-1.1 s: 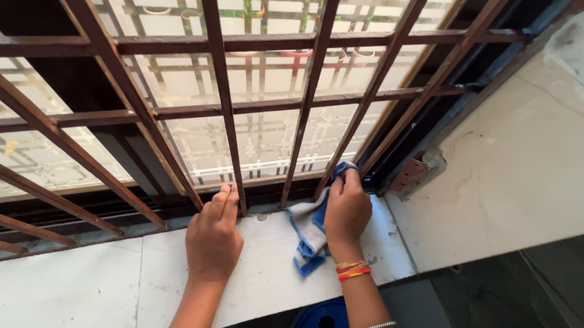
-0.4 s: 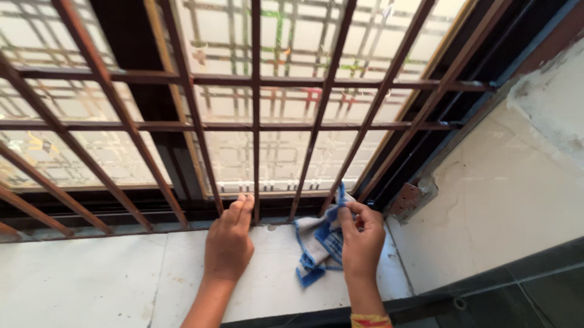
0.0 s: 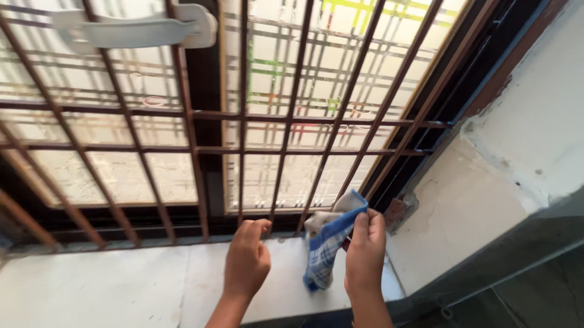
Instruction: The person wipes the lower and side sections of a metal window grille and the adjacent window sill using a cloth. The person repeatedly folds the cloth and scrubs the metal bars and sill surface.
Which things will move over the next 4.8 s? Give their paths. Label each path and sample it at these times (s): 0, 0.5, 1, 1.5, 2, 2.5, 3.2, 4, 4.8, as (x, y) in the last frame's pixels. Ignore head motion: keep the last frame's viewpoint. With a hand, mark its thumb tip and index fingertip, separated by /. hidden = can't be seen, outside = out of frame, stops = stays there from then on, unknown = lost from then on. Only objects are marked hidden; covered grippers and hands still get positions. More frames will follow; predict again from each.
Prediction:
blue and white checked cloth: (328, 239) (236, 260) (314, 289) (347, 269) (351, 266) (355, 258) (352, 246) (320, 253) (310, 254)
left hand: (260, 242)/(268, 223) (226, 248)/(230, 242) (277, 248)/(280, 237) (280, 239)/(291, 223) (285, 250)/(297, 228) (281, 249)/(292, 231) (276, 246)/(287, 232) (259, 249)/(263, 224) (236, 257)/(239, 224)
right hand: (361, 214)/(352, 214) (296, 232)/(280, 233) (371, 253)/(354, 244) (348, 230)/(374, 214) (353, 225)/(364, 220) (330, 232)/(347, 224) (339, 228)/(348, 223) (297, 234)/(309, 225) (278, 238)/(280, 219)

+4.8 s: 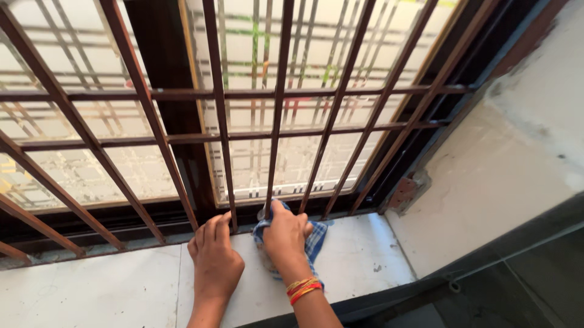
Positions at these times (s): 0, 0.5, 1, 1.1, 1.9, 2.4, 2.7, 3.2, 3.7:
blue and white checked cloth: (306, 241) (339, 182) (219, 28) outside hidden hidden hidden hidden hidden
left hand: (226, 250)/(227, 214) (248, 231)/(257, 202) unknown
right hand: (271, 226)/(271, 206) (367, 168)/(371, 144) outside outside unknown

